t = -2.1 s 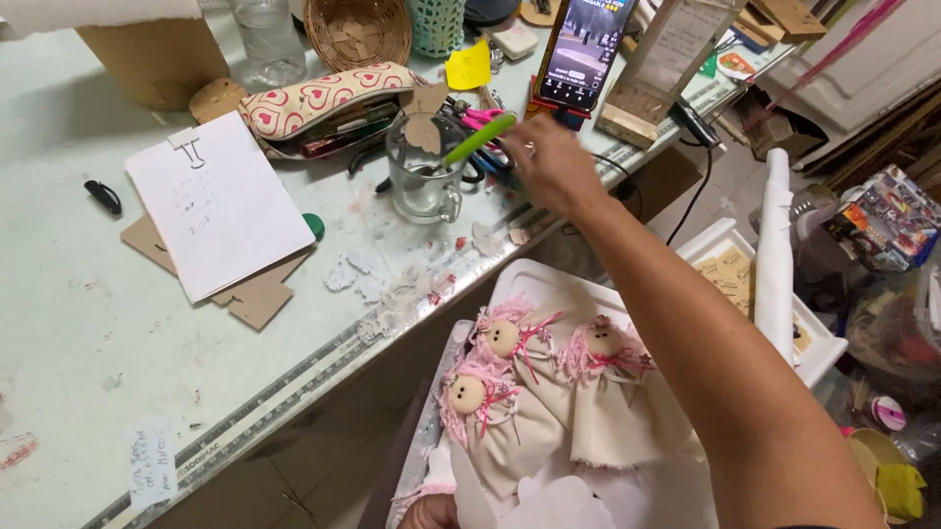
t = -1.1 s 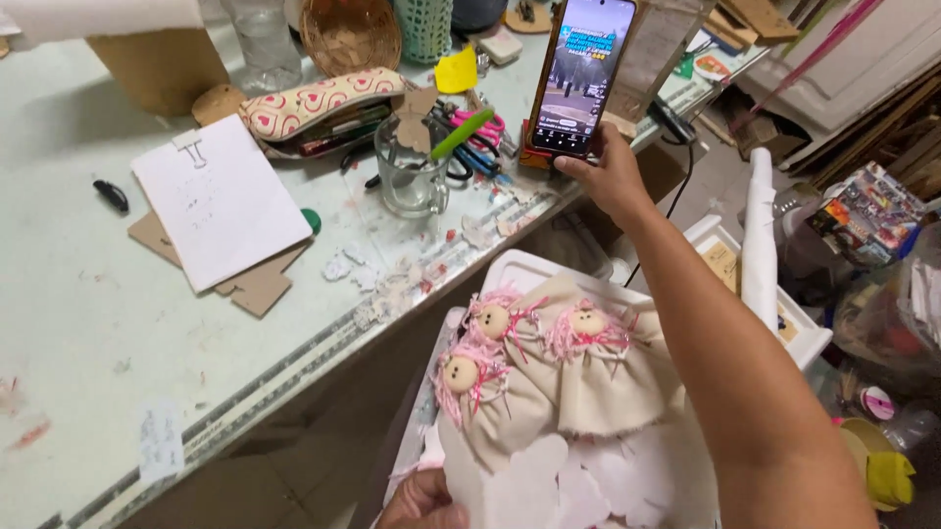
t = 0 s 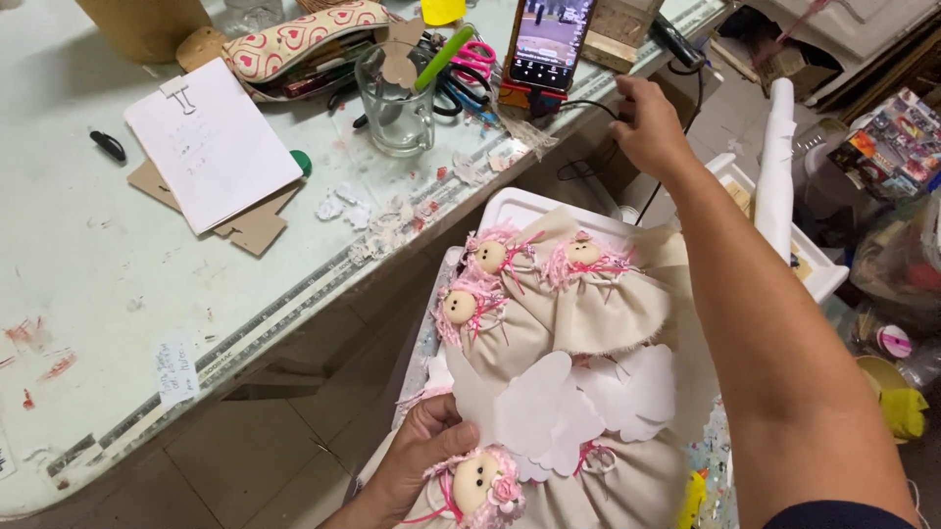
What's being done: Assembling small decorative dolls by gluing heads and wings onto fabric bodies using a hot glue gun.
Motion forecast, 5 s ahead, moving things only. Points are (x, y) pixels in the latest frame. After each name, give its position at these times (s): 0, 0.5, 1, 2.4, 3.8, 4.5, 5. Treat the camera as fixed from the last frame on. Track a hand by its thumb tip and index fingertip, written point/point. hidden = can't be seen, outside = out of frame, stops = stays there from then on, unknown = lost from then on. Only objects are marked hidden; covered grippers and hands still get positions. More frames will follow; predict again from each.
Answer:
pink-haired doll in cream dress: (473, 497) (475, 495) (473, 474) outside outside outside outside
white felt wings: (512, 408) (515, 410) (507, 408) (699, 527) outside outside outside
black charging cable: (594, 106) (570, 108) (570, 106) hidden hidden hidden hidden
left hand: (475, 431)/(482, 420) (480, 432)/(495, 412) (474, 427)/(481, 420) outside outside outside outside
right hand: (611, 124)/(618, 79) (558, 96)/(565, 98) (554, 107)/(565, 101) outside outside outside outside

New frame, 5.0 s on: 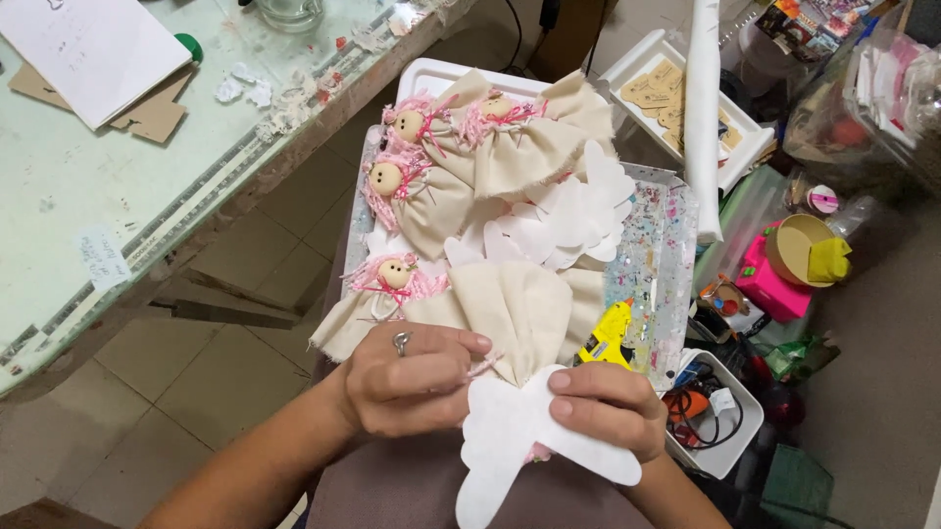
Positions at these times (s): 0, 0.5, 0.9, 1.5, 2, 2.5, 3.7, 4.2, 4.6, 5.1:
pink-haired doll in cream dress: (512, 331) (512, 345) (505, 340) (498, 344) (514, 392) (519, 372) (500, 351) (498, 352) (490, 337) (491, 342)
white felt wings: (529, 426) (529, 441) (522, 441) (516, 438) (528, 374) (532, 311) (499, 272) (494, 272) (482, 277) (481, 286)
left hand: (487, 371)/(468, 397) (488, 427)/(474, 432) (485, 417)/(435, 432) (463, 437)/(418, 431) (512, 396)/(516, 366) (523, 373)/(521, 323) (465, 291)/(446, 340) (459, 291)/(442, 337) (480, 323)/(467, 313) (476, 334)/(450, 338)
right hand: (536, 437)/(562, 408) (559, 433)/(551, 420) (554, 430)/(545, 425) (552, 435)/(548, 429) (540, 408)/(533, 373) (544, 378)/(542, 321) (518, 343)/(538, 292) (516, 342)/(550, 278) (534, 335)/(567, 285) (569, 303)/(570, 292)

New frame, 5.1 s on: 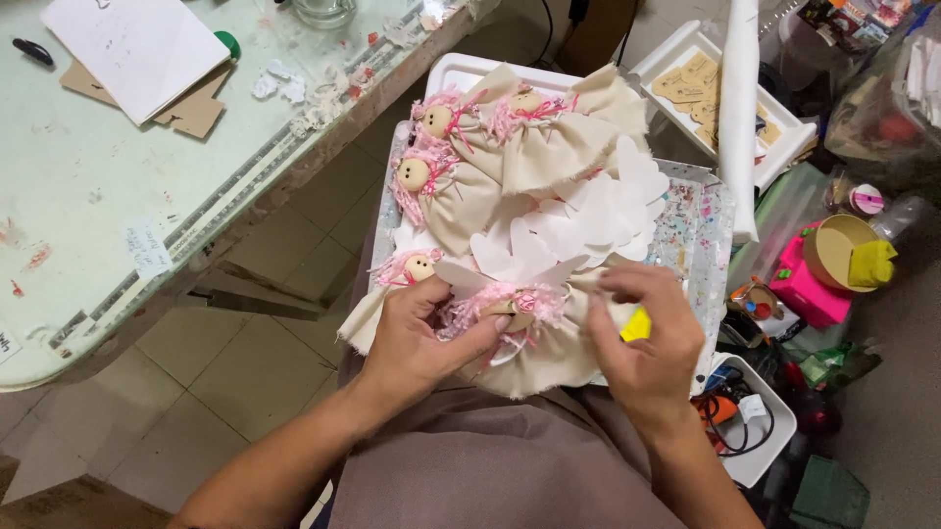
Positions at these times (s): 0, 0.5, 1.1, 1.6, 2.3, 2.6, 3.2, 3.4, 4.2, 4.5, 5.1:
pink-haired doll in cream dress: (518, 332) (522, 341) (534, 358) (539, 344) (535, 354) (546, 347) (568, 332) (563, 328) stops
white felt wings: (509, 276) (515, 293) (524, 341) (534, 369) (524, 373) (517, 387) (517, 384) (516, 391) (541, 386) stops
yellow hot glue gun: (637, 326) (637, 326) (637, 326) (637, 326) (637, 326) (637, 326) (637, 326) (649, 339) (654, 471) (642, 452) (640, 465)
left hand: (503, 324)/(476, 327) (502, 334)/(501, 309) (509, 372)/(518, 347) (505, 395)/(516, 364) (503, 391)/(508, 373) (497, 401)/(503, 387) (511, 393)/(527, 389) (515, 402)/(526, 400) (538, 410)/(535, 418) (539, 413)/(536, 421) (538, 418)/(538, 423)
right hand: (598, 294)/(599, 284) (551, 332)/(548, 309) (562, 369)/(565, 349) (583, 392)/(579, 378) (576, 387)/(556, 371) (562, 385)/(564, 354) (687, 338)/(694, 312) (648, 389)/(676, 349) (627, 505)/(632, 472) (616, 478)/(633, 468) (617, 495)/(643, 494)

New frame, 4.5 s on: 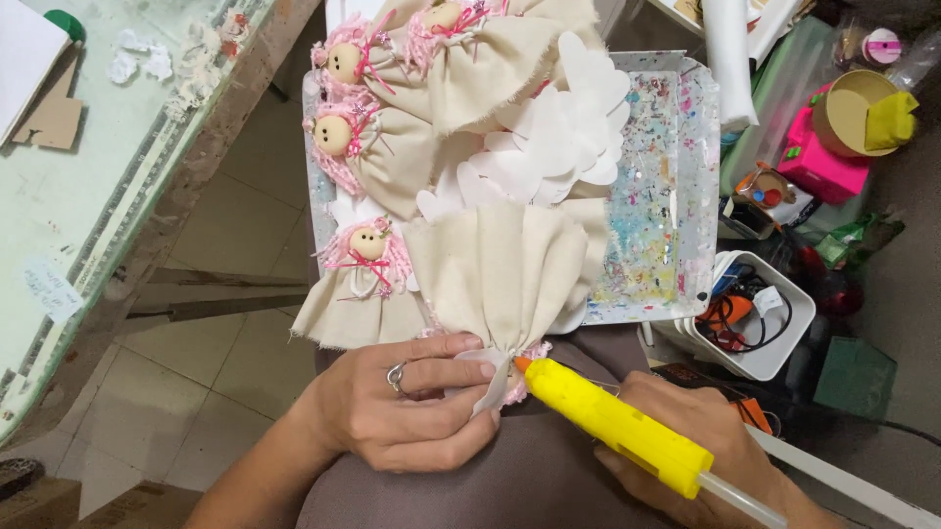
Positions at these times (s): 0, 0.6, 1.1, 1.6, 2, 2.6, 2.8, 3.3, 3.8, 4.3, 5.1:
pink-haired doll in cream dress: (497, 297) (498, 298) (496, 299) (492, 313) (497, 383) (503, 354) (515, 340) (489, 333) (435, 290) (436, 287) (429, 285)
white felt wings: (488, 378) (489, 377) (488, 379) (508, 386) (465, 367) (519, 322) (537, 306) (547, 335) (530, 324) (530, 310) (533, 326)
yellow hot glue gun: (617, 423) (615, 439) (619, 433) (818, 449) (847, 431) (639, 308) (661, 289) (686, 339) (638, 446) (679, 462) (602, 435)
left hand: (485, 411)/(486, 417) (486, 415)/(488, 419) (484, 413)/(485, 420) (504, 401)/(500, 379) (473, 390)/(462, 325) (497, 374)/(464, 261) (497, 360)/(434, 313) (491, 369)/(511, 345) (480, 371)/(493, 346) (496, 360)/(487, 351) (494, 384)/(522, 355)
right hand: (598, 447)/(617, 431) (599, 466)/(630, 458) (603, 457)/(629, 449) (741, 470)/(703, 403) (734, 427)/(724, 397) (543, 365)/(575, 311) (554, 345)/(606, 290) (569, 409)/(621, 315) (621, 483)/(633, 421) (629, 499)/(641, 439) (590, 457)/(616, 424)

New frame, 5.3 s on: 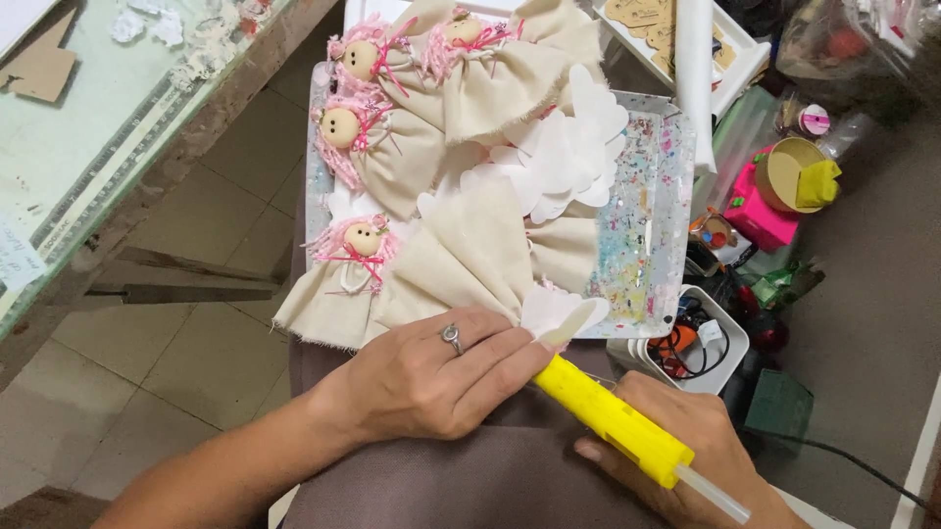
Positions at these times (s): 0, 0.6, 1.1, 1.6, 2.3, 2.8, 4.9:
pink-haired doll in cream dress: (465, 270) (456, 274) (452, 273) (449, 276) (504, 352) (509, 347) outside
white felt wings: (559, 316) (552, 303) (547, 302) (549, 306) (515, 304) (530, 311) outside
yellow hot glue gun: (612, 419) (622, 421) (620, 419) (600, 423) (745, 409) (669, 346) hidden
left hand: (522, 368)/(545, 345) (517, 349)/(533, 318) (507, 349)/(529, 318) (522, 354)/(538, 324) (498, 366)/(483, 287) (529, 387)/(515, 348) outside
right hand: (579, 447)/(610, 424) (583, 440)/(611, 412) (580, 438)/(609, 411) (565, 441)/(600, 421) (615, 407)/(657, 329) (559, 354)/(616, 273) unknown

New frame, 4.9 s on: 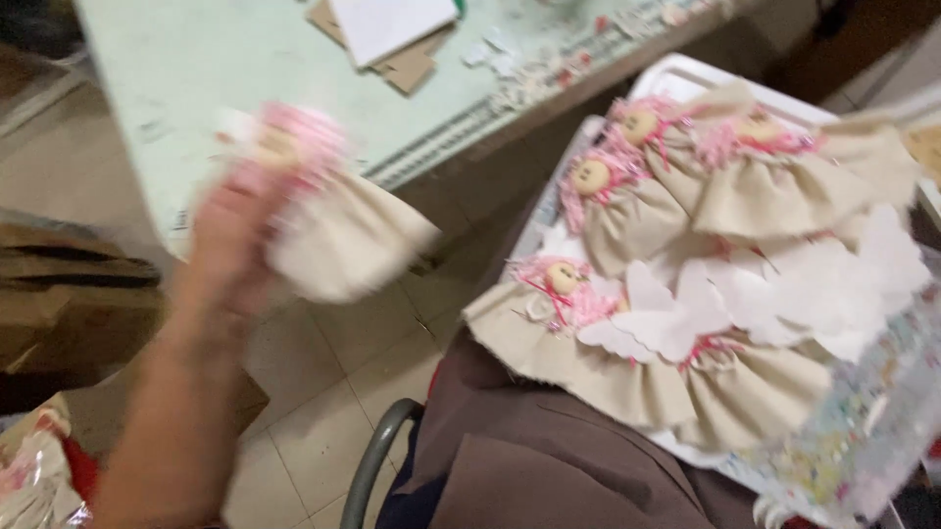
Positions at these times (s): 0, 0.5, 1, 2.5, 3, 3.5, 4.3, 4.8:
pink-haired doll in cream dress: (324, 206) (193, 94) (210, 95) (529, 331) (641, 404) (919, 452) (686, 420) (336, 195)
white felt wings: (243, 128) (166, 16) hidden (520, 240) (667, 333) outside (735, 351) (307, 84)
yellow hot glue gun: hidden hidden hidden (816, 435) (831, 422) stops
left hand: (302, 165)/(290, 172) (162, 57)/(183, 57) (184, 62)/(208, 57) (513, 303)/(528, 273) (637, 389)/(631, 365) (547, 252)/(543, 228) (619, 433)/(630, 355) (294, 197)/(311, 162)

